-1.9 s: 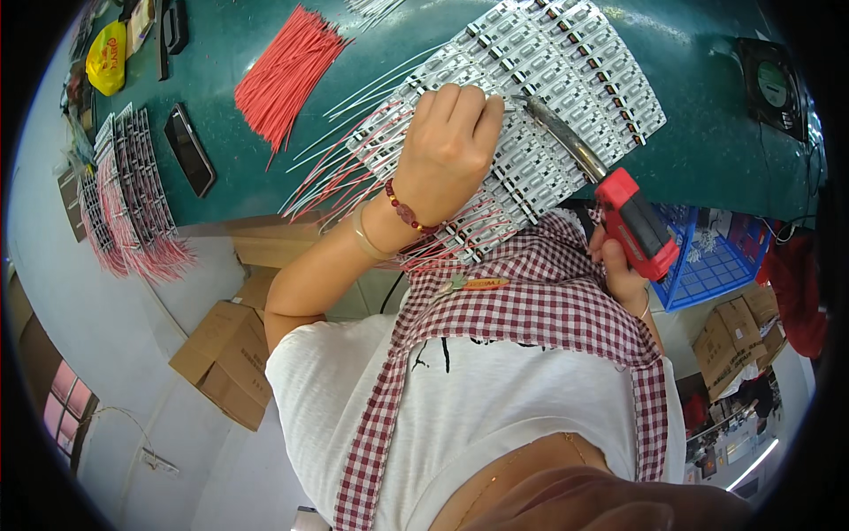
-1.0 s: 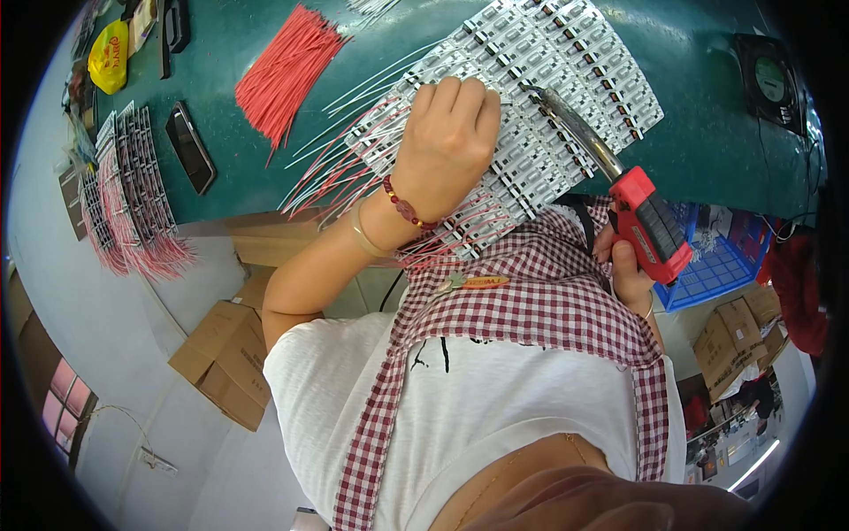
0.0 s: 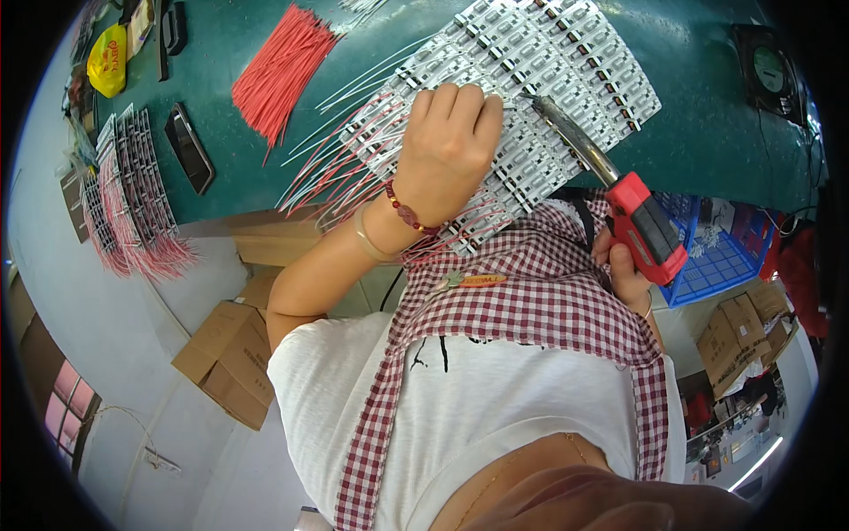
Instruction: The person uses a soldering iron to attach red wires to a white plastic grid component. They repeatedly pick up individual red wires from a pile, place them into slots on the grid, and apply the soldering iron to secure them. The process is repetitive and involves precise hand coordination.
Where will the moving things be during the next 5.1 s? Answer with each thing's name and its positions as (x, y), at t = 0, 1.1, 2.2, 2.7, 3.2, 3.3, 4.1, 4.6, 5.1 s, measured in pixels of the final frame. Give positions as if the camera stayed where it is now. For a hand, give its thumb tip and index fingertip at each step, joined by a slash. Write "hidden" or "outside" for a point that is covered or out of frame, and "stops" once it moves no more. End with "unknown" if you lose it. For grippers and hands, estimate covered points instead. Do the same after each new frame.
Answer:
red soldering gun: (627, 198) (629, 206) (630, 215) (618, 209) (632, 215) (632, 216) (628, 217) (633, 222) (630, 224)
small bunch of white wires: (391, 130) (400, 145) (409, 152) (409, 152) (410, 147) (406, 143) (418, 162) stops
left hand: (480, 125)/(499, 100) (486, 136)/(508, 113) (497, 143)/(516, 121) (499, 141)/(514, 120) (496, 137)/(512, 115) (494, 139)/(512, 116) (505, 144)/(522, 127) (505, 150)/(522, 131) (512, 149)/(528, 134)
right hand: (607, 248)/(598, 235) (602, 251)/(598, 245) (601, 258)/(598, 249) (597, 255)/(596, 242) (604, 257)/(600, 249) (605, 259)/(600, 250) (599, 259)/(599, 248) stops

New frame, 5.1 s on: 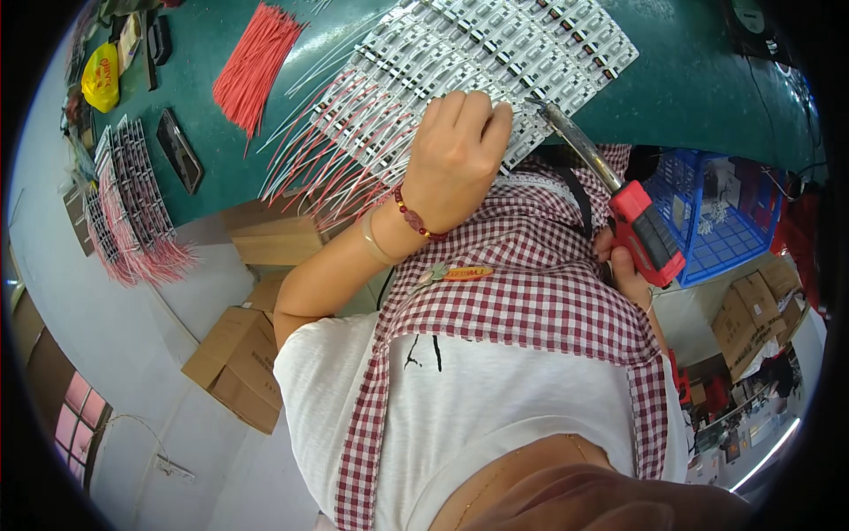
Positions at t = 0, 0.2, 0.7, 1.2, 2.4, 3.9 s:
left hand: (492, 128)/(507, 110) (493, 126)/(506, 110) (488, 124)/(501, 107) (495, 133)/(513, 115) (494, 128)/(508, 113) (501, 136)/(517, 126)

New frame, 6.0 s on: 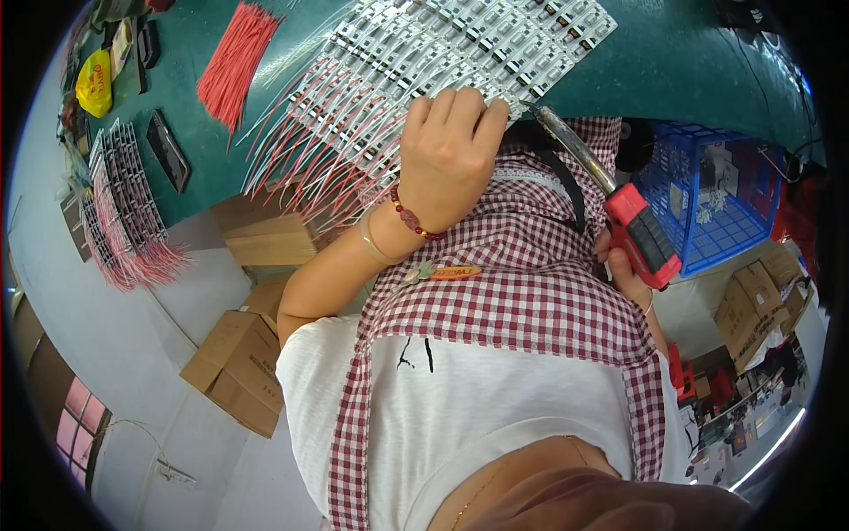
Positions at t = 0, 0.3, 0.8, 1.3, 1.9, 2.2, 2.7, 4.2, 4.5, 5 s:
red soldering gun: (626, 207) (620, 204) (627, 207) (637, 207) (646, 209) (660, 194) (618, 94) (592, 88) (582, 90) (670, 92)
small bunch of white wires: (391, 146) (391, 147) (392, 146) (393, 145) (392, 145) (392, 101) (395, 32) (409, 24) (406, 24) hidden
left hand: (489, 119)/(499, 110) (490, 118)/(500, 108) (488, 119)/(498, 109) (488, 119)/(498, 109) (486, 119)/(496, 109) (449, 101)/(460, 83) (397, 34)/(388, 28) (401, 22)/(393, 26) (401, 23)/(391, 22) outside
right hand: (600, 250)/(600, 236) (596, 243)/(599, 230) (599, 249)/(600, 236) (603, 248)/(606, 237) (620, 250)/(612, 235) (640, 248)/(626, 196) (609, 168)/(591, 127) (576, 162)/(575, 121) (575, 159)/(574, 122) (655, 156)/(635, 116)

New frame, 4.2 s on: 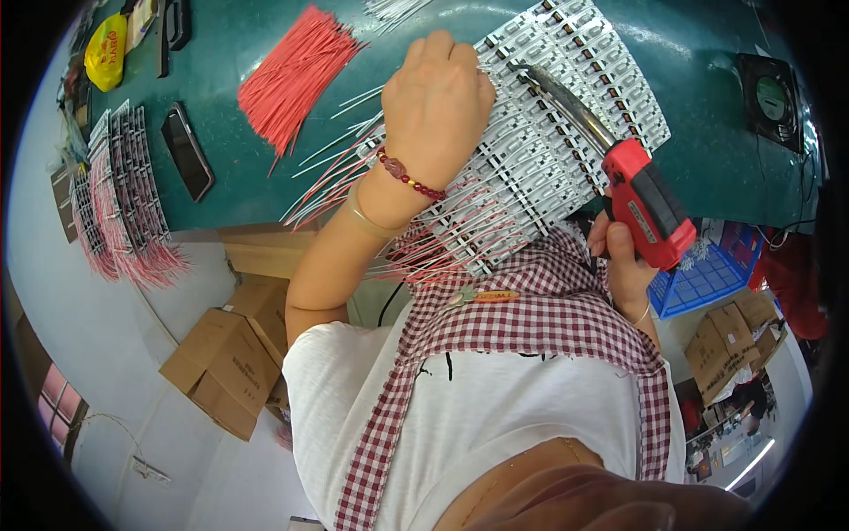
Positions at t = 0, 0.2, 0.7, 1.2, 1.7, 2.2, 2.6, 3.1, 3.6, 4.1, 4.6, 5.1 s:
red soldering gun: (627, 165) (617, 163) (687, 177) (693, 165) (696, 174) (697, 175) (695, 170) (693, 166) stops
small bunch of red wires: hidden hidden hidden hidden (305, 47) (257, 47) (283, 86) (269, 37) (297, 49) (297, 46) (234, 50) (330, 63)
left hand: (476, 69)/(467, 71) (476, 70)/(466, 67) outside (317, 51)/(301, 35) (316, 50)/(311, 47) (262, 49)/(257, 38) (255, 73)/(255, 46) (279, 46)/(274, 37) (317, 48)/(307, 47) (313, 49)/(305, 44) (245, 43)/(266, 44) (312, 47)/(325, 14)
right hand: (606, 226)/(606, 187) (605, 222)/(604, 186) (666, 227)/(654, 189) (677, 223)/(663, 180) (677, 230)/(663, 186) (678, 227)/(665, 185) (677, 222)/(665, 182) stops

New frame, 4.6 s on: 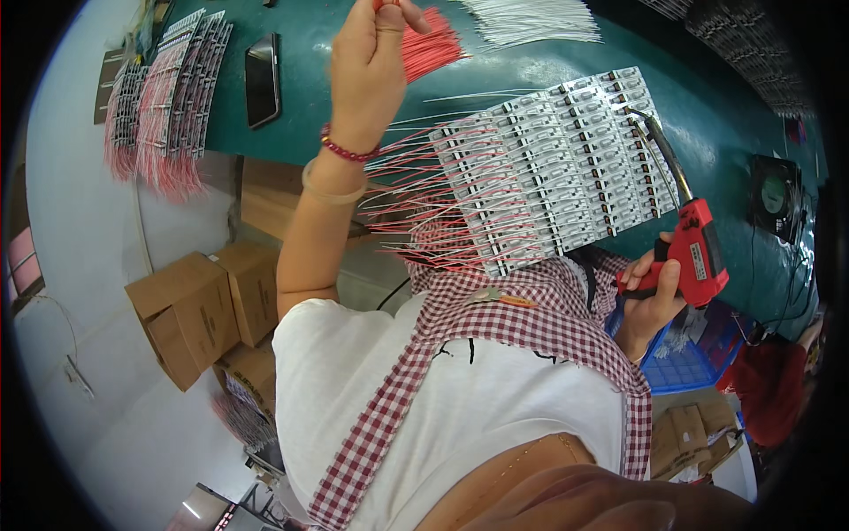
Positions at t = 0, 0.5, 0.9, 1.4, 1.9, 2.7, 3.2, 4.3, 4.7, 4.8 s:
red soldering gun: (694, 220) (691, 222) (692, 224) (705, 209) (669, 202) (654, 180) (647, 184) (666, 182) (682, 199) (667, 189)
small bunch of red wires: (386, 7) (448, 55) (488, 48) (604, 231) (596, 236) (549, 211) (584, 231) (561, 229) (476, 111) (478, 101)
left hand: (399, 6)/(410, 16) (444, 36)/(459, 18) (488, 50)/(500, 35) (601, 227)/(610, 222) (596, 243)/(600, 235) (579, 230)/(587, 220) (576, 236)/(583, 224) (576, 242)/(594, 236) (502, 122)/(522, 107) (515, 113)/(529, 99)
right hand: (675, 259)/(666, 231) (674, 263)/(665, 234) (674, 265)/(665, 233) (635, 248)/(663, 217) (603, 250)/(630, 215) (598, 231)/(607, 220) (589, 244)/(614, 206) (616, 250)/(630, 206) (657, 249)/(655, 220) (645, 239)/(645, 214)

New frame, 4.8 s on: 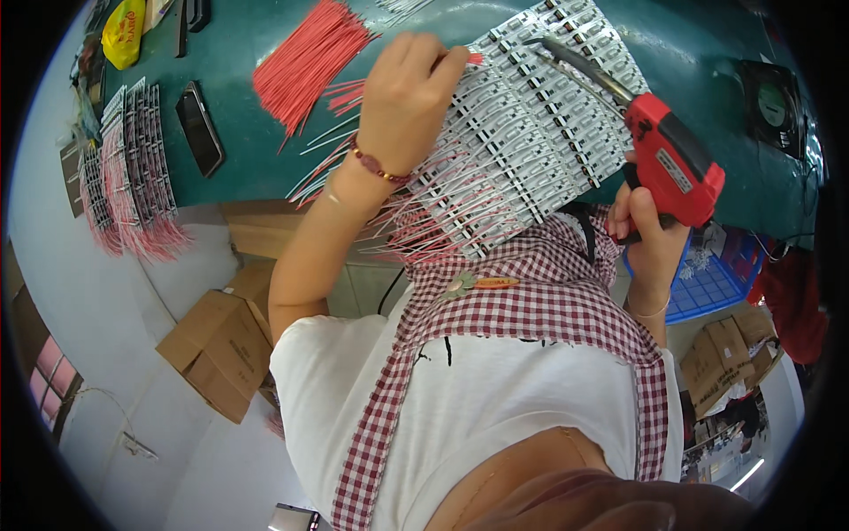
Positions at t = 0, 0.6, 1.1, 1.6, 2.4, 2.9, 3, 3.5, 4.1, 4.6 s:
red soldering gun: (649, 121) (612, 131) (618, 134) (623, 135) (613, 143) (611, 146) (615, 148) (629, 155) (615, 166) (626, 170)
small bunch of red wires: (402, 80) (430, 88) (426, 87) (426, 86) (432, 98) (433, 98) (433, 98) (430, 87) (434, 96) (437, 104)
left hand: (448, 78)/(458, 58) (480, 82)/(482, 69) (482, 80)/(477, 73) (475, 83)/(486, 67) (476, 93)/(491, 74) stops
right hand: (632, 186)/(629, 153) (595, 197)/(606, 179) (596, 202)/(609, 180) (598, 201)/(612, 178) (593, 207)/(605, 185) (591, 206)/(602, 187) (593, 208)/(604, 190) (600, 214)/(609, 198) (591, 220)/(598, 205) (601, 224)/(609, 201)

